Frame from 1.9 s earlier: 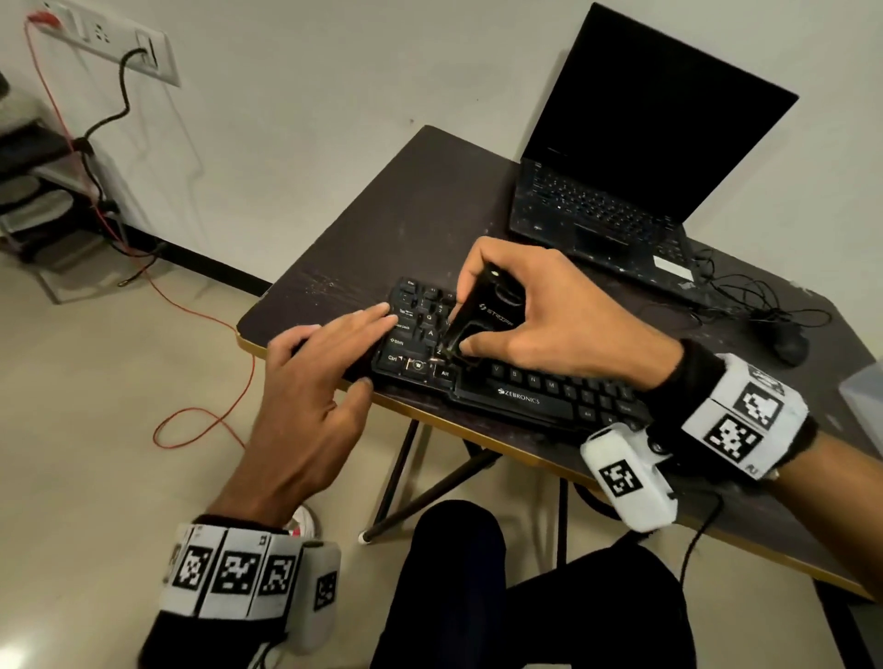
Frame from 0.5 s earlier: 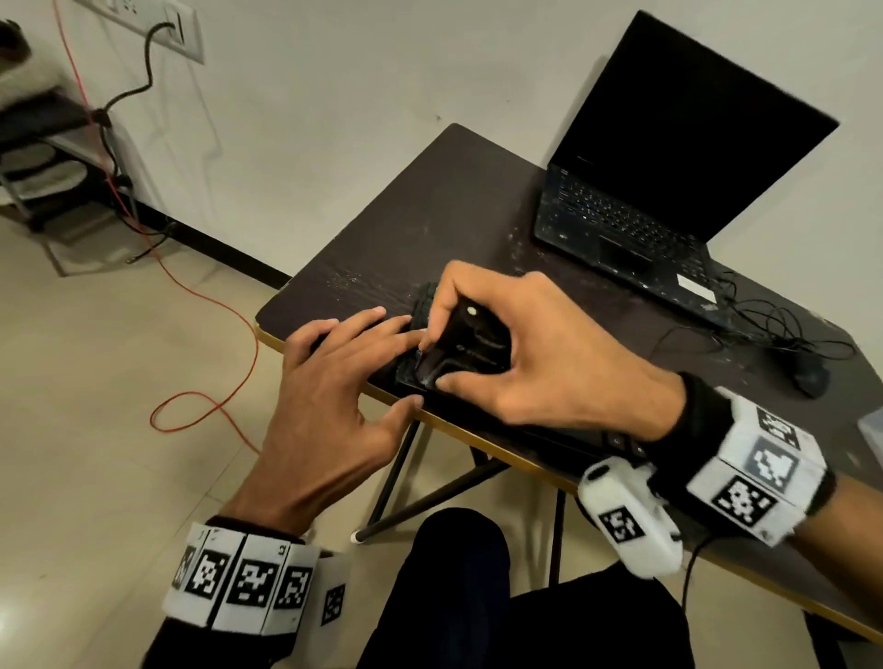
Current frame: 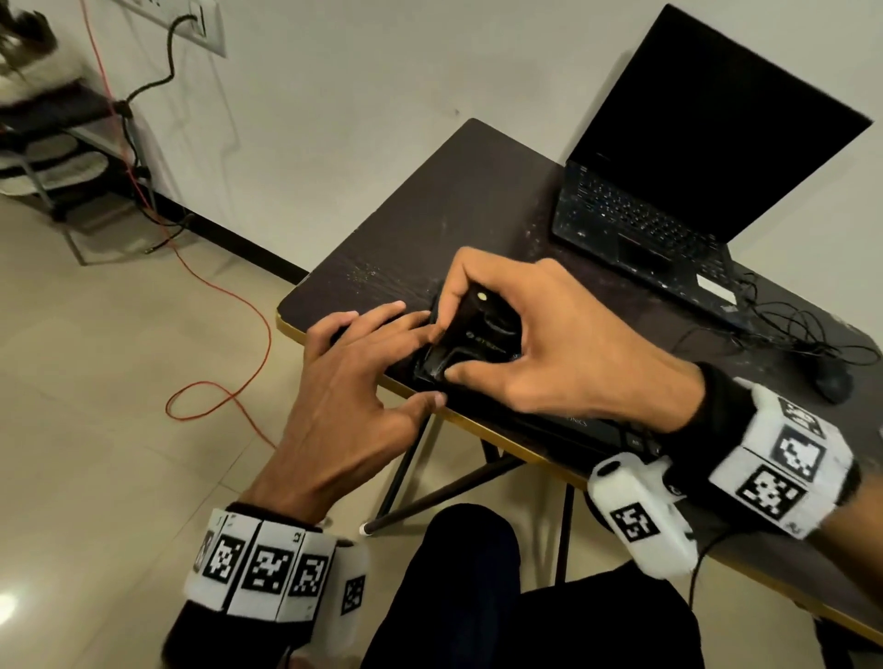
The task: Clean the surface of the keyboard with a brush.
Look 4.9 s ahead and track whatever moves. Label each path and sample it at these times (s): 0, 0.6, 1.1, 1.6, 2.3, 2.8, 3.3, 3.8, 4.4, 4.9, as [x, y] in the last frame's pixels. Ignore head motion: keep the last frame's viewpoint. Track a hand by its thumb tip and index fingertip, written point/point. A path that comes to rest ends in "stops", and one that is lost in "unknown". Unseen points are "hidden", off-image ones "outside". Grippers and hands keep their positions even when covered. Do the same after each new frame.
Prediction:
black cleaning brush: [473, 335] [469, 326] [443, 350] [454, 343] [461, 343] [500, 273] [493, 265] [506, 363] [576, 304] [577, 283]
left hand: [446, 399]/[438, 324] [446, 401]/[445, 331] [435, 396]/[444, 339] [442, 401]/[441, 323] [446, 399]/[444, 322] [463, 395]/[446, 318] [463, 395]/[445, 321] [456, 392]/[446, 321] [462, 392]/[447, 321] [469, 397]/[450, 326]
right hand: [457, 353]/[452, 307] [450, 350]/[447, 305] [431, 365]/[419, 319] [444, 364]/[431, 319] [447, 363]/[441, 316] [472, 308]/[477, 262] [470, 302]/[477, 254] [484, 394]/[484, 349] [551, 329]/[563, 288] [556, 306]/[565, 267]

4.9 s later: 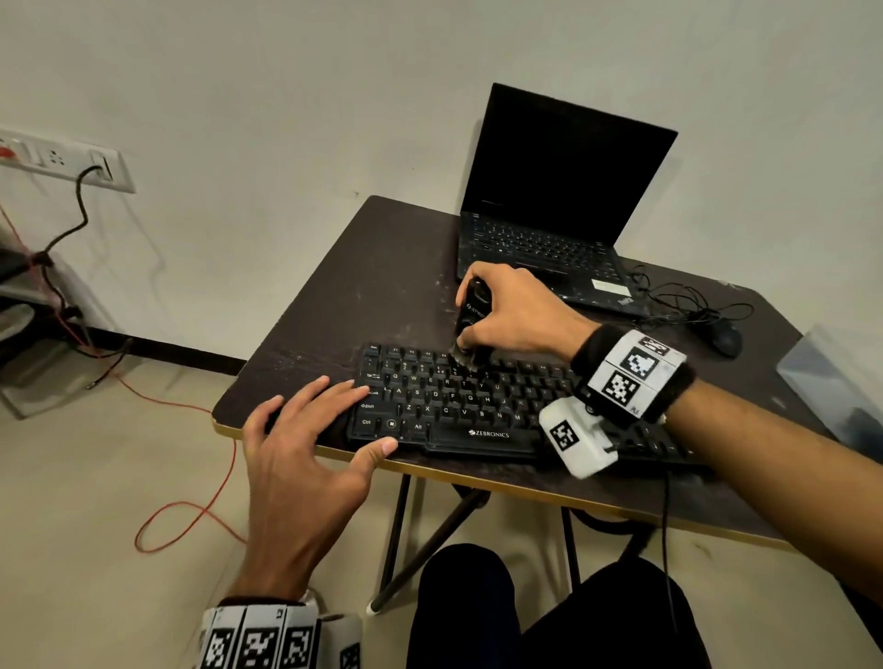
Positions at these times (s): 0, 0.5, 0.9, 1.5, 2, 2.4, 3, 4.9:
black cleaning brush: [473, 320] [459, 323] [613, 352] [544, 358] [354, 364] [637, 394] [537, 403] [698, 383]
left hand: [395, 444]/[369, 387] [412, 449]/[367, 397] [416, 449]/[370, 397] [413, 449]/[367, 395] [412, 447]/[360, 401] [411, 445]/[361, 390] [406, 448]/[364, 390] [380, 442]/[358, 389]
right hand: [462, 343]/[459, 309] [460, 341]/[450, 309] [609, 359]/[608, 330] [538, 376]/[532, 341] [355, 387]/[353, 352] [613, 415]/[628, 379] [529, 428]/[537, 388] [694, 399]/[701, 369]

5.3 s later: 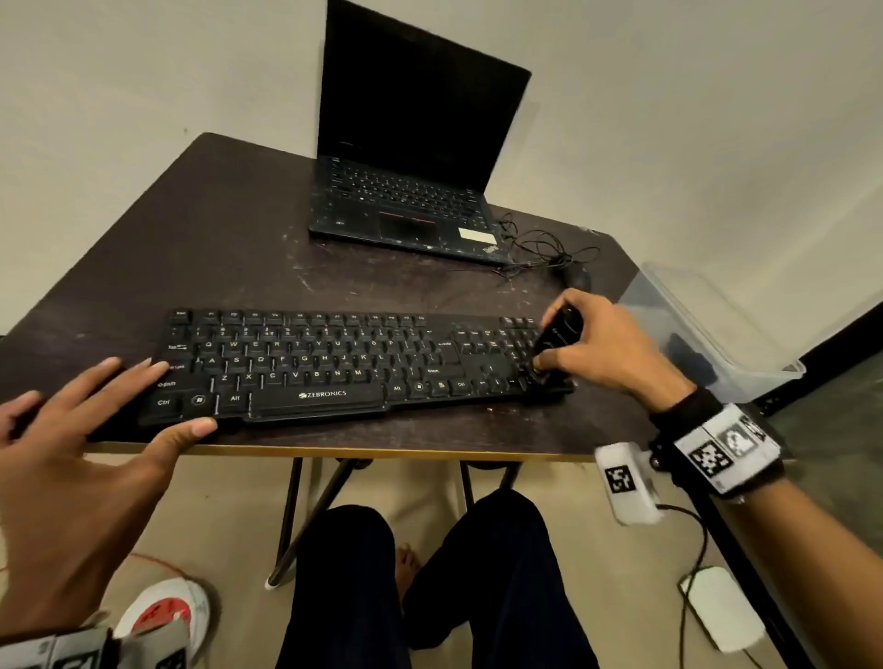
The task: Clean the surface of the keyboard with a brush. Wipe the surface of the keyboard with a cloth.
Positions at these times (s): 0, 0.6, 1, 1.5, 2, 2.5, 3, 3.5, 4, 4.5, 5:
black cleaning brush: [534, 326] [515, 328] [476, 337] [637, 407] [688, 421] [666, 418] [659, 411] stops
small dark cloth: [690, 361] [690, 361] [690, 361] [690, 361] [690, 361] [690, 361] [690, 361] [704, 344] [546, 301] [387, 355] [182, 313]
left hand: [194, 422]/[160, 361] [191, 422]/[157, 364] [194, 424]/[156, 363] [192, 426]/[158, 362] [261, 429]/[240, 363] [304, 441]/[295, 385] [297, 440]/[285, 382] [301, 442]/[289, 382] [304, 437]/[291, 384] [252, 423]/[219, 376] [254, 418]/[239, 371]

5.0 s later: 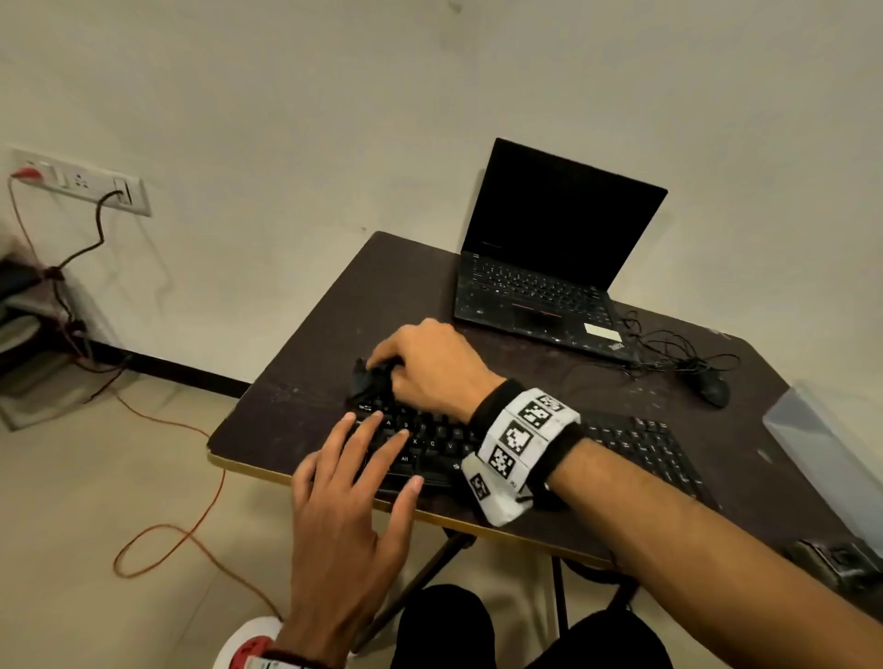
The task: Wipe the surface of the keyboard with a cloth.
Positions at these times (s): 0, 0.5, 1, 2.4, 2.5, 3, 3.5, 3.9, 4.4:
small dark cloth: [374, 382] [361, 395] [378, 397] [403, 374] [408, 375] [432, 373] [449, 371] [448, 385] [408, 376]
left hand: [421, 483]/[408, 437] [431, 493]/[415, 454] [432, 494]/[416, 448] [430, 491]/[417, 443] [431, 491]/[417, 443] [430, 488]/[415, 442] [426, 487]/[410, 440] stops
right hand: [396, 371]/[366, 360] [378, 387]/[370, 379] [405, 392]/[374, 378] [396, 384]/[390, 371] [402, 385]/[396, 373] [421, 384]/[415, 382] [436, 381]/[430, 379] [440, 395]/[435, 393] [399, 385]/[396, 383]

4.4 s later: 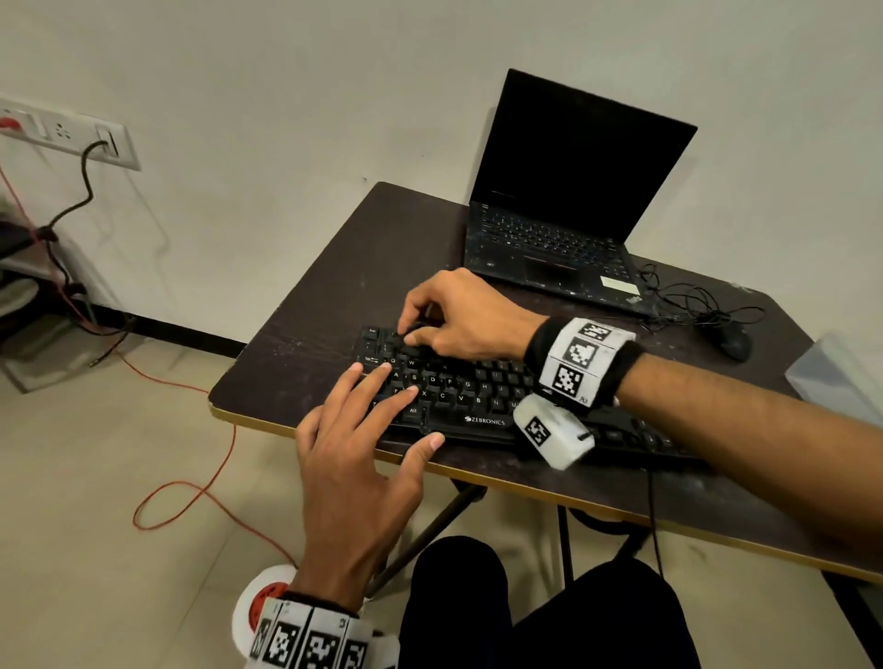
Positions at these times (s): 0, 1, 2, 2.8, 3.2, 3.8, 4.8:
small dark cloth: [418, 328] [404, 360] [381, 356] [409, 413] [428, 423] [452, 404] [451, 372]
left hand: [436, 437]/[417, 393] [421, 458]/[363, 339] [387, 450]/[385, 330] [389, 450]/[390, 331] [392, 451]/[393, 337] stops
right hand: [408, 338]/[405, 336] [405, 379]/[399, 349] [375, 365]/[380, 362] [395, 415]/[394, 409] [413, 420]/[406, 416] [439, 399]/[430, 396] [450, 360]/[443, 355]

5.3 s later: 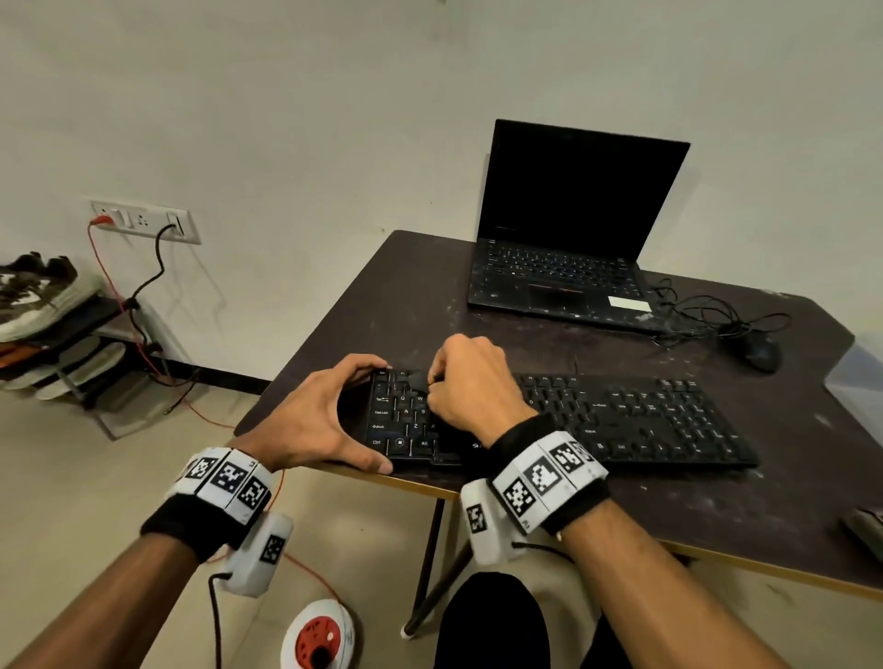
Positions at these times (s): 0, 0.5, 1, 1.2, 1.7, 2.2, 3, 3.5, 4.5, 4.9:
small dark cloth: [430, 389] [491, 385] [480, 394] [484, 398] [508, 400] [452, 425] [429, 431] [425, 447] [560, 430] [558, 422]
right hand: [444, 388]/[433, 381] [494, 368]/[484, 371] [470, 365]/[461, 376] [480, 373]/[473, 381] [517, 395]/[503, 405] [449, 410]/[440, 418] [425, 432]/[412, 435] [413, 442]/[405, 443] [564, 431]/[555, 432] [565, 421]/[553, 423]

